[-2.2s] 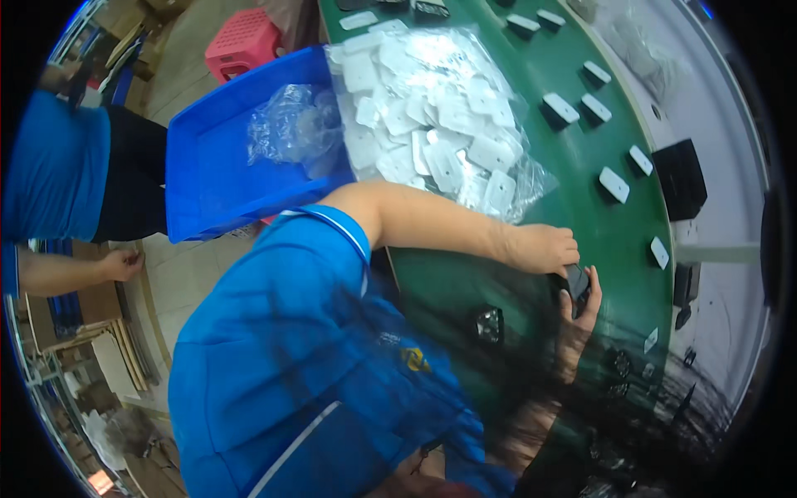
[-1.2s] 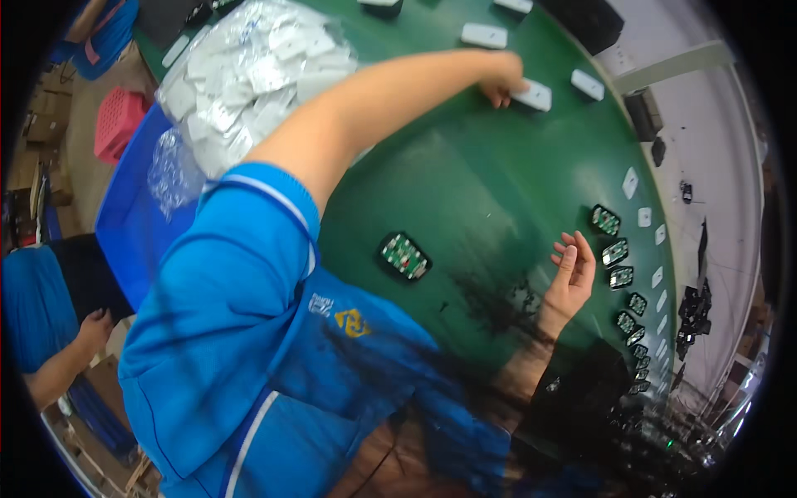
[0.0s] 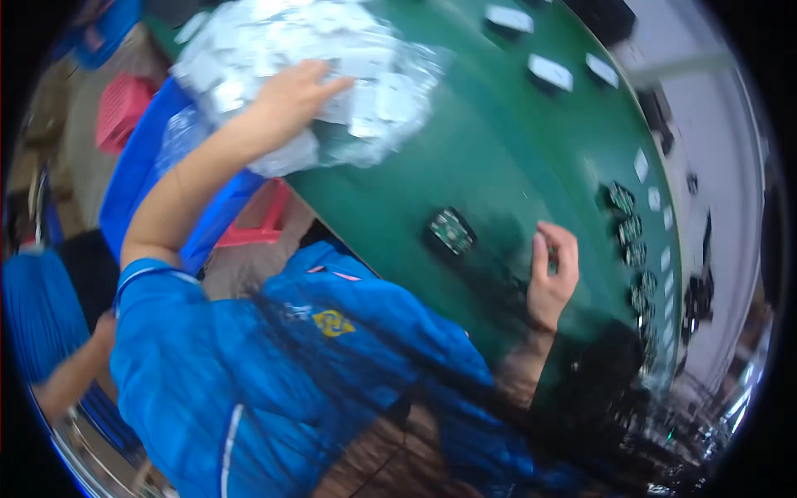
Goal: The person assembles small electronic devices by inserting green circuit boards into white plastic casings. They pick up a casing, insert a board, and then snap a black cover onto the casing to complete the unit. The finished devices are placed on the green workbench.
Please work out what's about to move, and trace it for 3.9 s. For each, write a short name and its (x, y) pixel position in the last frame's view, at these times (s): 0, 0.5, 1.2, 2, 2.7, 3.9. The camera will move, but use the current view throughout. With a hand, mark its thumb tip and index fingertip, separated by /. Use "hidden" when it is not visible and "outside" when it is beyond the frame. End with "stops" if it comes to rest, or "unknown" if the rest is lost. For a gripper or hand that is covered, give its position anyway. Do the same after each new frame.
white plastic cover: hidden (394, 95) (561, 213) (535, 209) (536, 213) (523, 220)
small black button: hidden (557, 254) (552, 241) (542, 219) (531, 217) hidden
left hand: (316, 104)/(352, 79) (376, 109)/(406, 75) (551, 236)/(563, 226) (528, 205)/(530, 196) (527, 220)/(523, 215) (518, 220)/(511, 219)
right hand: (537, 236)/(540, 226) (555, 259)/(564, 252) (563, 233)/(576, 224) (542, 234)/(548, 235) (533, 230)/(535, 234) (521, 225)/(530, 222)

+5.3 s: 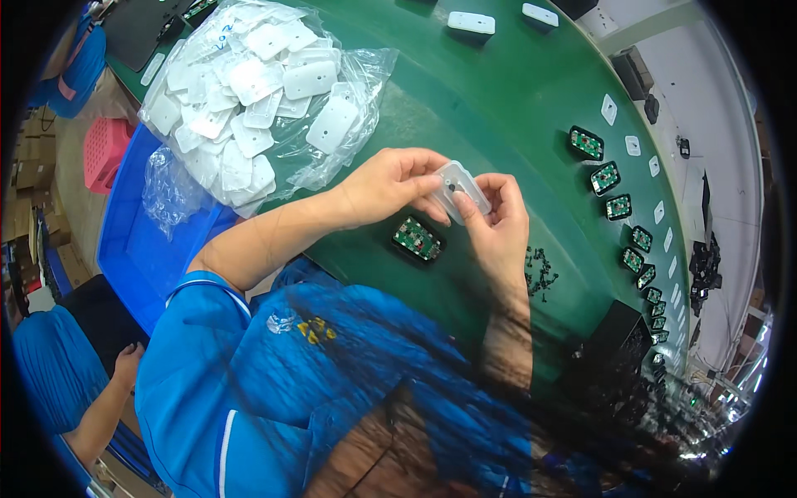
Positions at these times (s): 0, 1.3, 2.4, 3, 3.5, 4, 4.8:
white plastic cover: (460, 192) (468, 185) hidden hidden (501, 171) (532, 97) (524, 71)
black casing with green circuit board: (418, 239) (523, 232) (471, 185) (466, 184) (505, 161) (513, 132) (523, 85)
left hand: (440, 178)/(452, 176) (441, 181)/(474, 160) (420, 173)/(466, 172) (417, 179)/(463, 172) (482, 165)/(481, 149) (522, 90)/(505, 99) (466, 20)/(440, 10)
right hand: (458, 194)/(471, 186) (522, 247)/(540, 220) (484, 204)/(488, 174) (471, 211)/(479, 178) (507, 174)/(520, 147) (559, 169)/(573, 154) (592, 236)/(591, 222)

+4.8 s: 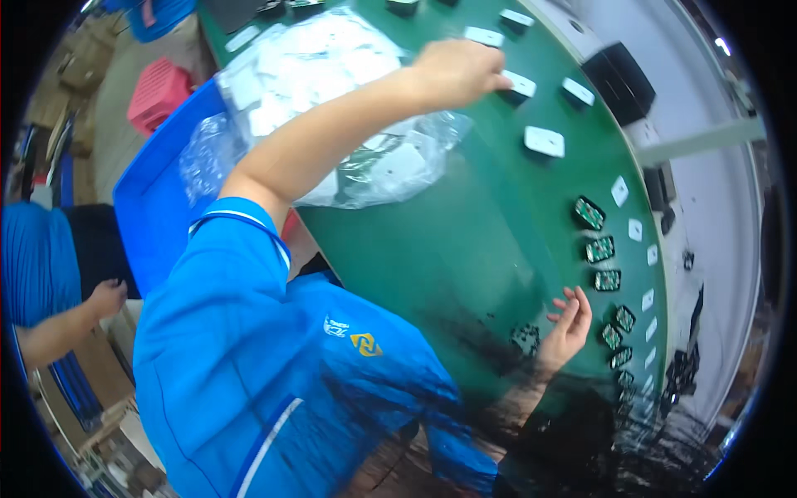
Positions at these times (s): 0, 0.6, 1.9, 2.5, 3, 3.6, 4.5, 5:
white plastic cover: hidden hidden (495, 302) (511, 313) (511, 304) (517, 310) (511, 313) (498, 250)
small black button: hidden hidden (535, 327) (518, 316) (500, 305) (501, 304) (503, 303) (495, 241)
black casing with green circuit board: (589, 213) (589, 213) (589, 213) (589, 213) (589, 213) (589, 213) (589, 213) (579, 195)
left hand: (505, 85)/(487, 71) (342, 110)/(342, 92) (479, 296)/(501, 290) (487, 310)/(507, 309) (482, 302)/(486, 299) (492, 307)/(499, 303) (493, 296)/(495, 297) (499, 221)/(507, 218)
right hand: (573, 300)/(577, 288) (568, 294)/(570, 284) (539, 331)/(541, 326) (501, 323)/(504, 320) (498, 313)/(505, 317) (500, 309)/(503, 319) (499, 310)/(508, 309) (576, 207)/(587, 193)

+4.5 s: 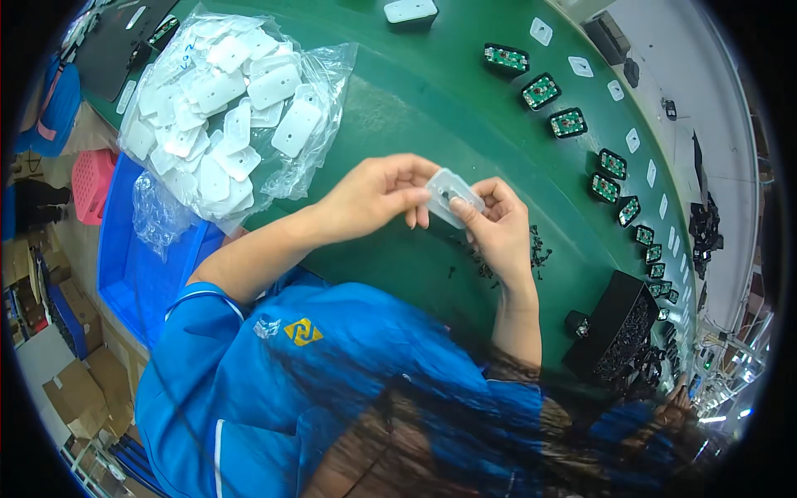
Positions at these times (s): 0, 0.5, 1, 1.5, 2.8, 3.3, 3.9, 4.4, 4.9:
white plastic cover: (453, 198) (418, 143) (429, 134) (429, 147) hidden (465, 54) (458, 42) (451, 30) (451, 30)
small black button: (448, 194) (417, 136) (426, 142) (437, 149) hidden hidden hidden hidden hidden
black casing with green circuit board: (506, 59) (498, 58) (487, 158) (479, 156) (454, 136) hidden hidden hidden hidden
black casing with green circuit board: (539, 91) (539, 91) (539, 91) (539, 91) (539, 91) (539, 91) (537, 80) (571, 63) (572, 96)
left hand: (430, 190)/(435, 190) (412, 115)/(419, 109) (426, 172)/(424, 124) (408, 150)/(427, 118) (428, 145)/(437, 112) (453, 50)/(440, 56) (470, 60)/(478, 37) (528, 85)/(515, 72) (530, 46)/(506, 20)
right hand: (449, 203)/(461, 200) (501, 72)/(505, 53) (493, 168)/(498, 150) (489, 181)/(499, 149) (465, 128)/(466, 109) (570, 197)/(567, 186) (551, 136)/(543, 95) (569, 60)/(573, 58) (569, 83)/(577, 95)

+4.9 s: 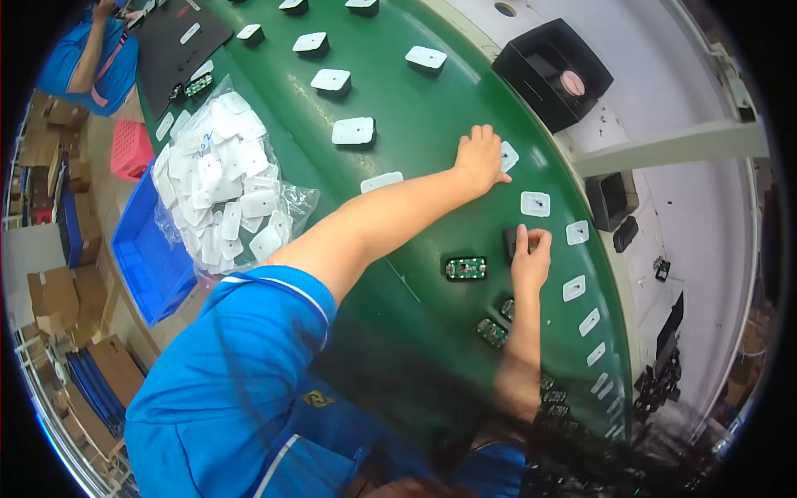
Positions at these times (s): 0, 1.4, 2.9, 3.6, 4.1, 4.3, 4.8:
black casing with green circuit board: (516, 243) (488, 148) (471, 118) stops
white plastic cover: (507, 156) hidden (422, 41) stops
black casing with green circuit board: (466, 268) (466, 268) (531, 253) (517, 213) (514, 210) (533, 213) (515, 202)
white plastic cover: (536, 204) (536, 204) (527, 209) hidden hidden hidden (488, 180)
black casing with green circuit board: (509, 309) (509, 309) (509, 309) (509, 309) (509, 309) (509, 309) (504, 292)
left hand: (503, 177)/(488, 146) (454, 143)/(484, 142) (507, 208)/(526, 197) (479, 191)/(516, 202) (482, 204)/(515, 197) (505, 212)/(524, 194) (485, 175)/(466, 168)
right hand: (522, 227)/(529, 239) (494, 168)/(495, 144) (526, 266)/(540, 250) (512, 225)/(525, 208) (507, 221)/(518, 204) (526, 210)/(535, 199) (501, 308)/(518, 289)

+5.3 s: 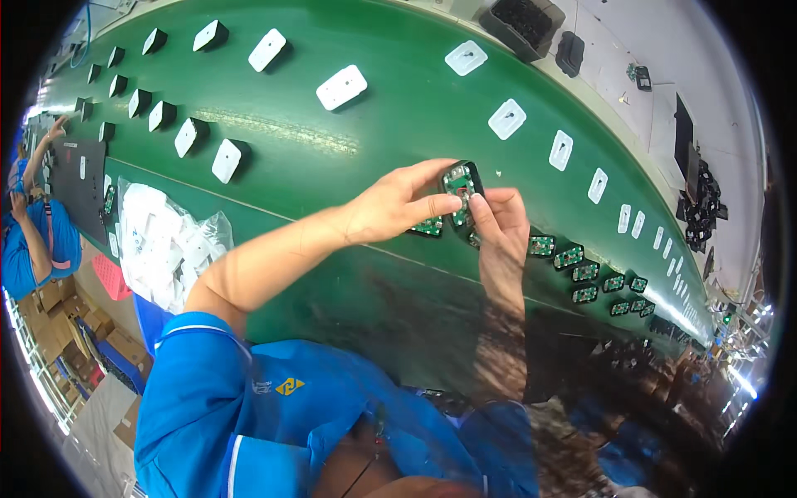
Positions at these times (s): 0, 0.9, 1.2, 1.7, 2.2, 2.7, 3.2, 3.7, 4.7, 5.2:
black casing with green circuit board: (462, 197) (401, 246) (409, 233) (499, 204) (499, 168) (518, 157) (521, 163) (503, 325) hidden hidden
white plastic cover: (466, 57) (466, 57) (466, 57) (466, 57) (466, 57) (455, 42) (434, 79) (422, 88) (381, 135) (409, 126)
left hand: (454, 204)/(463, 167) (402, 288)/(415, 222) (408, 266)/(423, 209) (489, 195)/(506, 161) (492, 143)/(503, 144) (454, 59)/(441, 35) (422, 94)/(425, 69) (412, 95)/(410, 73) (372, 147)/(365, 120) (397, 141)/(401, 113)
right hand: (470, 200)/(476, 195) (410, 261)/(418, 253) (425, 265)/(419, 250) (527, 234)/(473, 187) (522, 178)/(495, 164) (541, 176)/(512, 157) (537, 180)/(500, 158) (513, 343)/(508, 320) (441, 304)/(455, 283) (411, 228)/(429, 200)

